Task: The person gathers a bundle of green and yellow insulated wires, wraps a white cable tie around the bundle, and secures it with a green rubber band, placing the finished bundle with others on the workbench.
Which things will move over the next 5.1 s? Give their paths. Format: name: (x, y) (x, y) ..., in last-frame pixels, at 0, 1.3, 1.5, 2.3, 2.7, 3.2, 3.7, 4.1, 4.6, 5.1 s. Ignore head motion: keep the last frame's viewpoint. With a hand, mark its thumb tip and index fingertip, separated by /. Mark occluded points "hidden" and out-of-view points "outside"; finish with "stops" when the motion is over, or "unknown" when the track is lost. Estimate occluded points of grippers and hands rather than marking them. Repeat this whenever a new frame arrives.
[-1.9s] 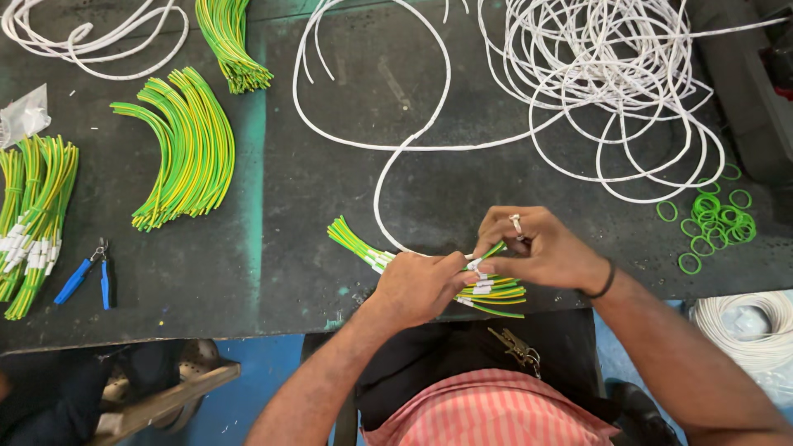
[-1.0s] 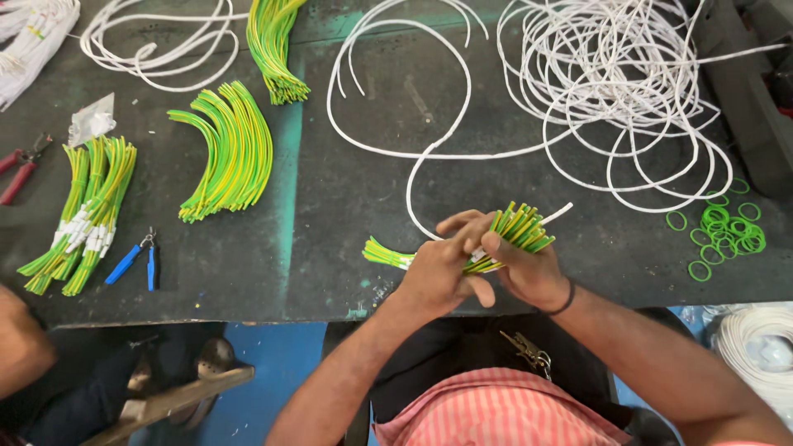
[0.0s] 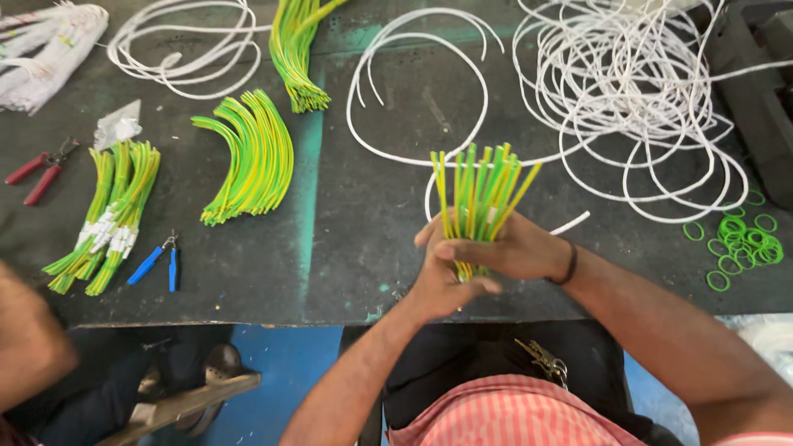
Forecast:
green-yellow wire bundle with white sleeves: (471, 235) (461, 247) (464, 249) (461, 253) (460, 248) (469, 241) (464, 247) (458, 271) (432, 261) (428, 261)
left hand: (496, 283)/(478, 222) (475, 272)/(480, 267) (486, 273)/(482, 266) (484, 283)/(481, 267) (484, 290)/(479, 270) (468, 271)/(470, 276) (444, 275)/(450, 259) (445, 287)/(442, 273) (452, 266)/(441, 260) (446, 270)/(444, 271)
right hand: (445, 253)/(432, 243) (457, 259)/(446, 240) (472, 236)/(454, 220) (459, 260)/(446, 233) (463, 258)/(436, 223) (457, 202)/(472, 227) (496, 183)/(504, 230) (505, 216)/(519, 236) (668, 221)/(680, 219) (667, 232)/(673, 234)

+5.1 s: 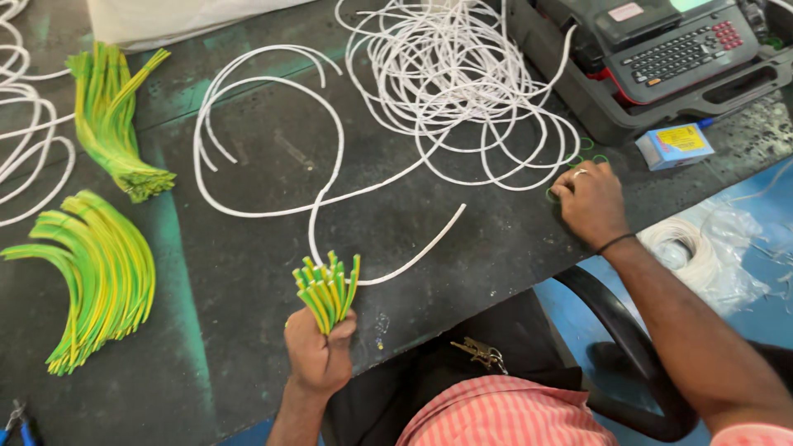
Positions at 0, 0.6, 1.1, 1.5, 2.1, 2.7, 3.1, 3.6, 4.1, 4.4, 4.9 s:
green-yellow wire bundle with white sleeves: (327, 316) (341, 310) (339, 324) (337, 307) (373, 318) (321, 292) (356, 322) (322, 358) (355, 333) (400, 306) (399, 317)
green rubber band: hidden (370, 289) (348, 280) (374, 306) (395, 303) (362, 325) (374, 318) (386, 313) (395, 309) (399, 307) (399, 318)
left hand: (349, 319)/(351, 317) (361, 306)/(358, 293) (354, 308)/(349, 308) (366, 309)/(348, 297) (402, 327)/(385, 314) (338, 298)/(345, 309) (373, 326)/(358, 323) (376, 331)/(366, 321) (416, 311)/(401, 287) (398, 327)/(384, 303) (425, 337)/(385, 341)
right hand: (553, 185)/(558, 185) (377, 301)/(383, 284) (363, 276)/(358, 262) (408, 307)/(384, 324) (407, 298)/(368, 241) (403, 362)/(401, 354) (389, 359)/(322, 258) (360, 357)/(339, 336) (380, 261)/(422, 254) (444, 201)/(465, 218) (486, 205)/(499, 218)

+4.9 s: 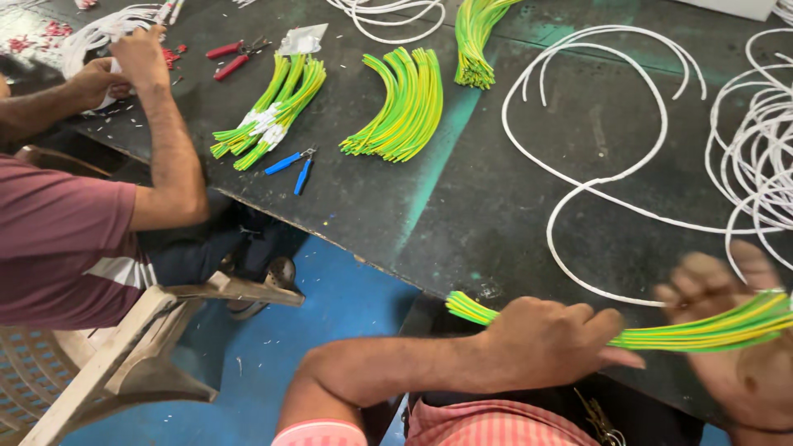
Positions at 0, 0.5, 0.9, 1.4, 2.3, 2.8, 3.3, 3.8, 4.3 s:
green-yellow wire bundle with white sleeves: (613, 337) (591, 296) (309, 125) (294, 119) stops
green-yellow wire bundle: hidden hidden hidden (398, 109) (466, 79) (554, 275) (635, 307) (647, 285) (655, 286)
left hand: (632, 374)/(583, 341) (604, 321)/(567, 286) (350, 85)/(321, 78) (407, 101)/(388, 106) (492, 73)/(491, 64) (564, 221)/(545, 175) (570, 327)/(569, 295) (606, 301)/(593, 298) (612, 288)/(594, 286)
right hand: (770, 333)/(767, 357) (774, 312)/(772, 342) (782, 306)/(775, 339) (742, 307)/(732, 340) (664, 288)/(683, 285) (627, 332)/(625, 310) (732, 292)/(787, 242) (726, 244)/(687, 270) (723, 300)/(694, 309)

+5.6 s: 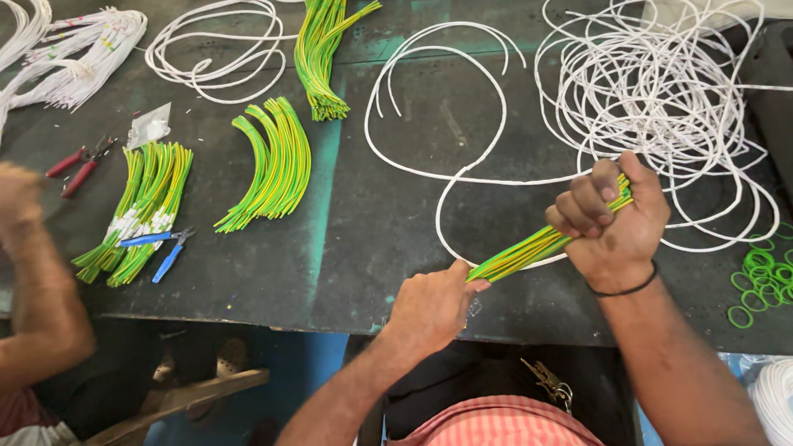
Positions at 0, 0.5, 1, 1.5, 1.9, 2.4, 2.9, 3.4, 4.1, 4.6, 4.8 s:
green-yellow wire bundle: (514, 258) (493, 260) (474, 269) (443, 289) (433, 294) (423, 286) (423, 280) (425, 280) (429, 281) stops
long white sleeve tube: (377, 151) (377, 151) (377, 151) (377, 151) (377, 151) (376, 150) (409, 153) (401, 161) (405, 163) stops
left hand: (482, 284)/(462, 281) (460, 284)/(433, 272) (503, 281)/(483, 268) (504, 302)/(491, 296) (501, 305)/(490, 290) (497, 276)/(481, 264) (490, 269)/(480, 256) (491, 272)/(485, 257) (491, 278)/(490, 260) (490, 280)/(486, 267) (494, 286)/(490, 272)
right hand: (632, 153)/(613, 203) (629, 172)/(604, 200) (580, 204)/(567, 222) (504, 266)/(497, 263) (495, 264)/(499, 271) (552, 200)/(541, 181) (605, 275)/(582, 285) (550, 285)/(548, 266) (582, 317)/(578, 307) (535, 275)/(529, 262) (535, 271)/(533, 259)

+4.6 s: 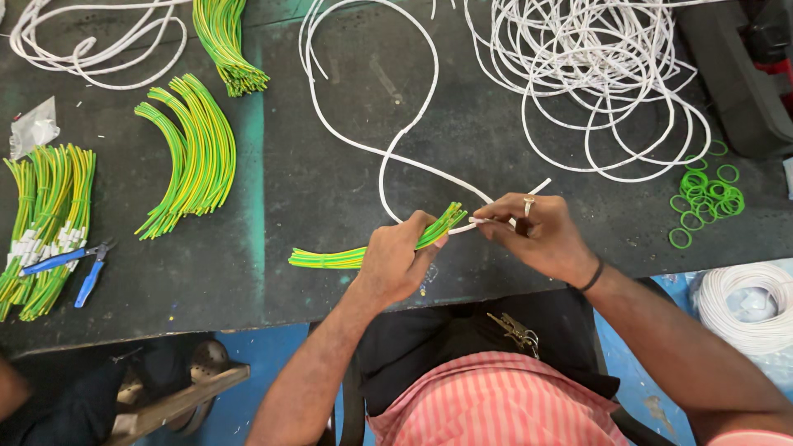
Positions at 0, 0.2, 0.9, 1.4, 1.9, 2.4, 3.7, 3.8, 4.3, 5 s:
right hand: (486, 228)/(479, 216) (485, 223)/(481, 211) (488, 225)/(483, 213) (482, 246)/(479, 227) (498, 226)/(493, 217) (493, 224)/(489, 215) (514, 205)/(510, 195) (505, 208)/(503, 200) (494, 225)/(490, 213) (500, 218)/(488, 208)

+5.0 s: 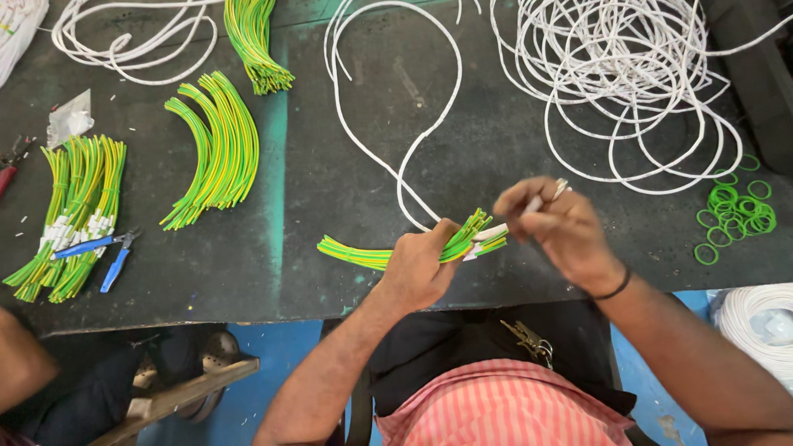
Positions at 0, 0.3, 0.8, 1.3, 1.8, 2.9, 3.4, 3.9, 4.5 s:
green-yellow wire bundle: (408, 256) (408, 256) (409, 256) (410, 256) (411, 257) (430, 253) (434, 253) (433, 253) (421, 241)
left hand: (464, 251)/(461, 235) (467, 255)/(465, 233) (467, 257)/(465, 238) (465, 258)/(465, 240) (462, 252)/(461, 234) (458, 281)/(468, 266) (468, 266)/(478, 245) (468, 263)/(480, 241) (460, 229)/(458, 219)
right hand: (520, 224)/(508, 215) (515, 221)/(508, 204) (503, 226)/(504, 212) (498, 236)/(498, 219) (484, 249)/(476, 243) (499, 227)/(494, 221) (487, 235)/(483, 224) (484, 225)/(475, 222) (536, 204)/(527, 190)

